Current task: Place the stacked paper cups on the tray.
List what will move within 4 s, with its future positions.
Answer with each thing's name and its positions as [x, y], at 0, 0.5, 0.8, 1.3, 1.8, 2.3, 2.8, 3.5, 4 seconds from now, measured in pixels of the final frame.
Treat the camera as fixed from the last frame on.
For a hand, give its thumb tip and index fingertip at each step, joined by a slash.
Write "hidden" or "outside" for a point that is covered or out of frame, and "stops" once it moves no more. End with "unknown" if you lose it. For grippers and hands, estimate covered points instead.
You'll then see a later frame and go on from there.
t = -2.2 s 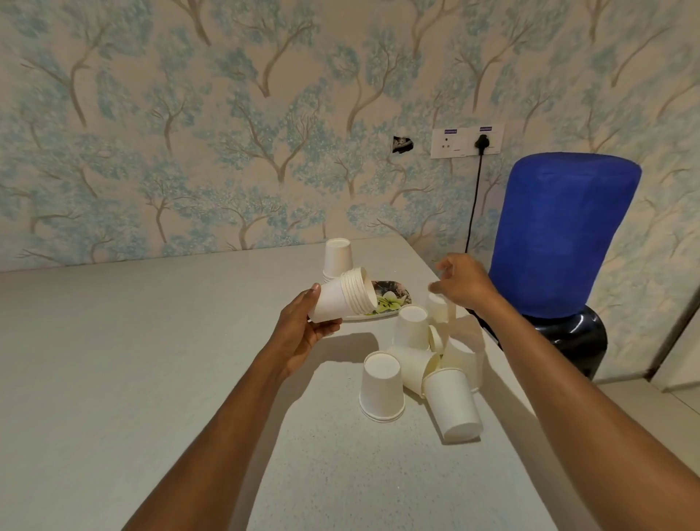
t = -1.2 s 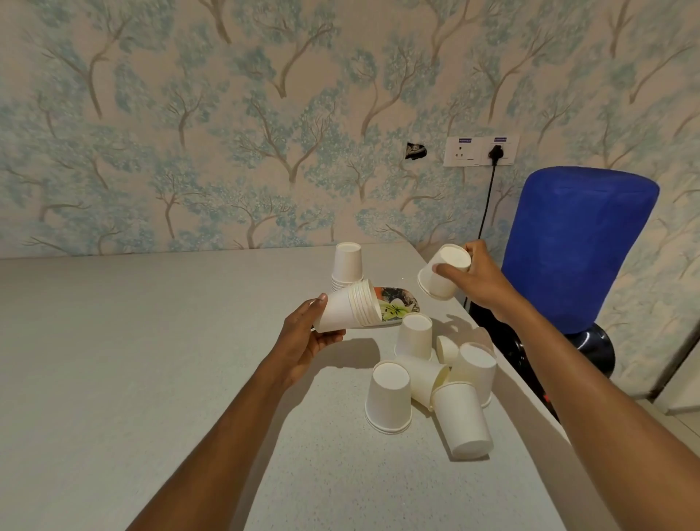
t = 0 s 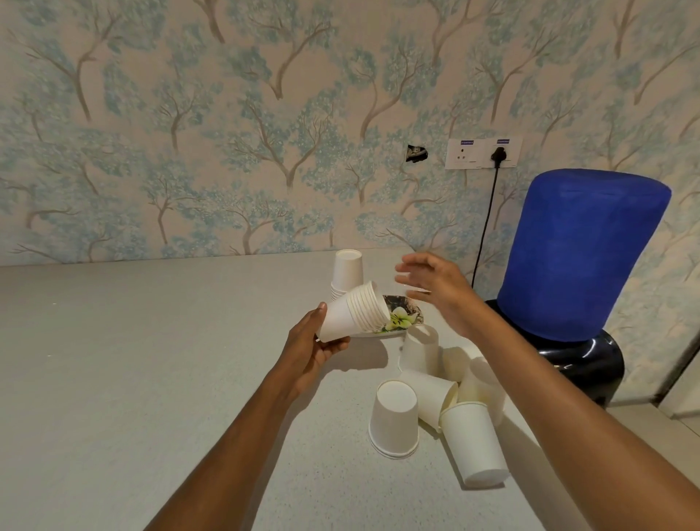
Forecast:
stack of white paper cups: [353, 313] [349, 314] [348, 316] [355, 317] [360, 326] [374, 322] [373, 333] stops
white paper cup: [420, 348] [418, 348] [422, 330] [420, 307] [410, 319] [408, 313] hidden hidden hidden
white paper cup: [456, 363] [456, 363] [456, 363] [456, 363] [456, 363] [456, 363] [465, 360] [435, 314] [415, 326]
left hand: [326, 308]/[334, 312] [319, 309]/[327, 312] [317, 310]/[325, 314] [326, 311]/[332, 314] [332, 316]/[341, 321] [344, 314]/[351, 317] [345, 328]/[347, 322] stops
right hand: [404, 279]/[401, 262] [419, 359]/[418, 339] [419, 337]/[429, 318] [413, 314]/[413, 285] [410, 262]/[394, 296] [430, 268]/[407, 292] [484, 346]/[499, 357] [457, 306]/[456, 306] [415, 326]/[413, 324]

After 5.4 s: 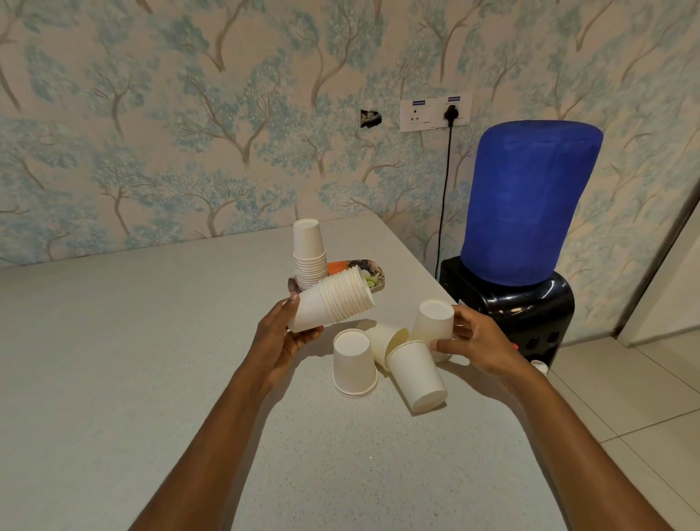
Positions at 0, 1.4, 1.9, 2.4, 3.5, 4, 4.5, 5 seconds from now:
stack of white paper cups: [331, 301] [346, 294] [319, 295] [304, 296] [308, 310] [286, 304] stops
white paper cup: [433, 327] [383, 284] hidden hidden hidden hidden hidden hidden
white paper cup: [385, 343] [385, 343] [387, 341] [385, 302] [343, 295] hidden hidden hidden
white paper cup: [354, 362] [354, 362] [354, 362] [354, 362] [354, 362] [353, 363] [366, 289] [350, 273]
left hand: [300, 300]/[302, 297] [310, 293]/[314, 287] [279, 302]/[287, 300] [265, 304]/[270, 303] [266, 314]/[279, 312] [240, 314]/[255, 313] [234, 314]/[250, 313] [240, 309]/[254, 309]
right hand: [434, 346]/[438, 311] [398, 243]/[376, 237] [378, 347]/[388, 319] [391, 305]/[398, 286] [340, 290]/[339, 275] [359, 377]/[343, 333] [362, 301]/[365, 266] [357, 297]/[344, 255]

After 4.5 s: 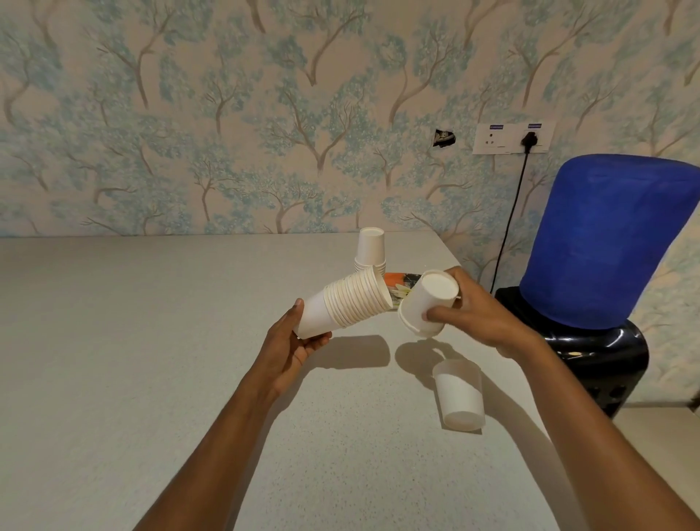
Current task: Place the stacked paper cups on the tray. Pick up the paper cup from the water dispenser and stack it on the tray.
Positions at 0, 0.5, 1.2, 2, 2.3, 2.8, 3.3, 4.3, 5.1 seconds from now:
stack of white paper cups: [343, 302] [347, 300] [357, 298] [365, 297] [375, 293] [393, 262] [416, 240] [411, 260] [408, 262]
white paper cup: [428, 302] [413, 285] [402, 284] hidden hidden hidden hidden hidden hidden
white paper cup: [459, 394] [459, 394] [459, 394] [466, 286] [440, 273] [440, 262] hidden hidden hidden
left hand: [302, 305]/[313, 307] [307, 302]/[317, 304] [314, 300]/[323, 304] [326, 299]/[332, 301] [338, 292]/[343, 294] [368, 246]/[348, 244] [427, 212]/[404, 205] [417, 227]/[407, 221] [377, 239]/[361, 209]
right hand: [423, 312]/[431, 280] [418, 309]/[410, 266] [411, 288]/[408, 256] [485, 279]/[484, 281] [455, 274]/[453, 275] [442, 273]/[436, 270] [407, 282]/[425, 261] [401, 295]/[417, 284] [418, 239]/[434, 209]

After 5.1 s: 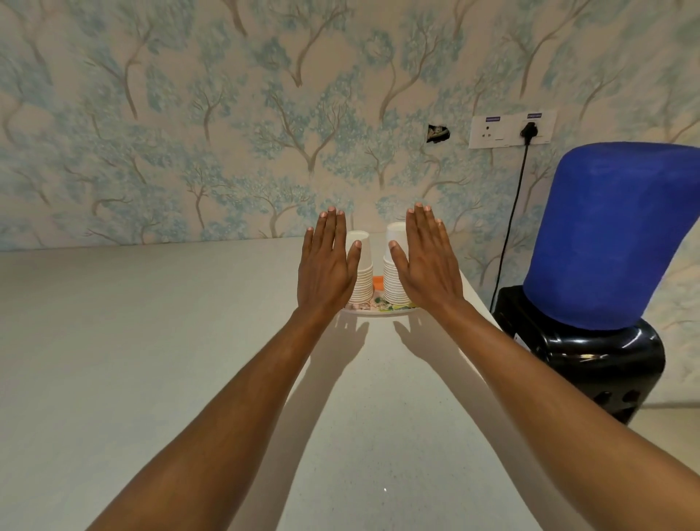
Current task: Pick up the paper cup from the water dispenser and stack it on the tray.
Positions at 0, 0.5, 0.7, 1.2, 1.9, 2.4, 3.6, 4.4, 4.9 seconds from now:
white paper cup: [608, 432] [608, 432] [608, 432] [608, 432] [608, 432] [608, 432] [609, 436] [570, 476] [565, 478]
white paper cup: [582, 436] [582, 436] [582, 436] [582, 436] [582, 436] [582, 436] [582, 436] [580, 435] [606, 453]
left hand: [354, 245]/[336, 214] [389, 265]/[367, 232] [412, 277]/[389, 243] [501, 312]/[477, 278] [653, 347]/[607, 316] [639, 402]/[601, 374] [582, 474]/[585, 481] [560, 471]/[565, 472] [555, 472]/[560, 474]
right hand: [396, 244]/[414, 210] [434, 257]/[453, 221] [460, 270]/[480, 233] [599, 309]/[629, 274] outside outside [612, 441]/[614, 420] [581, 439]/[587, 423] [610, 448]/[613, 445]

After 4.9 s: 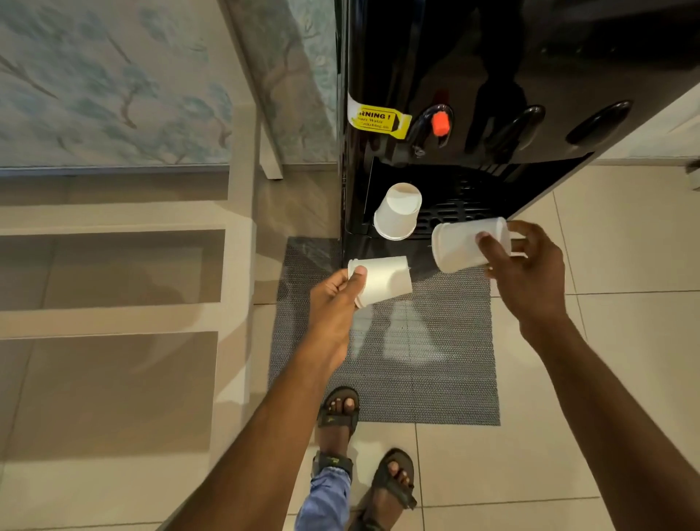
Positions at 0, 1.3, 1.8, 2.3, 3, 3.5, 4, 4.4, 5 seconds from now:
white paper cup: [470, 244] [373, 292] [403, 291] hidden hidden hidden hidden hidden hidden
white paper cup: [398, 211] [425, 214] [486, 274] hidden hidden hidden hidden hidden hidden
left hand: [363, 271]/[372, 274] [354, 292]/[359, 281] [414, 285]/[426, 267] unknown
right hand: [480, 237]/[495, 229] [424, 211]/[445, 193] [523, 268]/[527, 240] unknown

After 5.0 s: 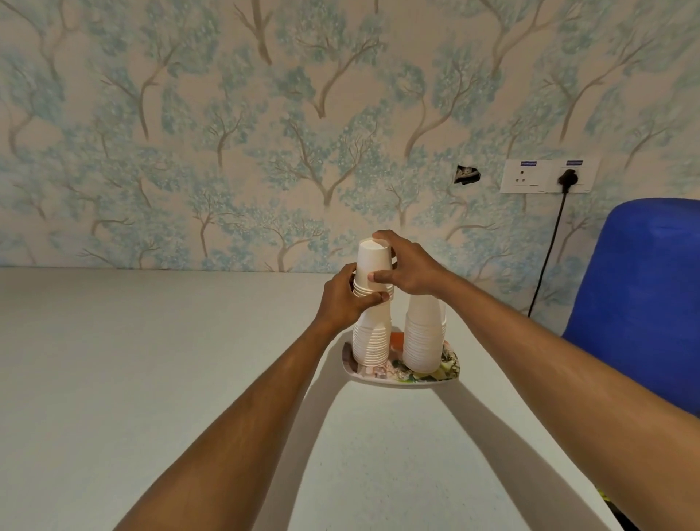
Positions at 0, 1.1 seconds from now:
white paper cup: [373, 265] [377, 289]
left hand: [386, 299]/[365, 272] [369, 298]/[343, 275]
right hand: [371, 280]/[375, 239] [408, 267]/[424, 237]

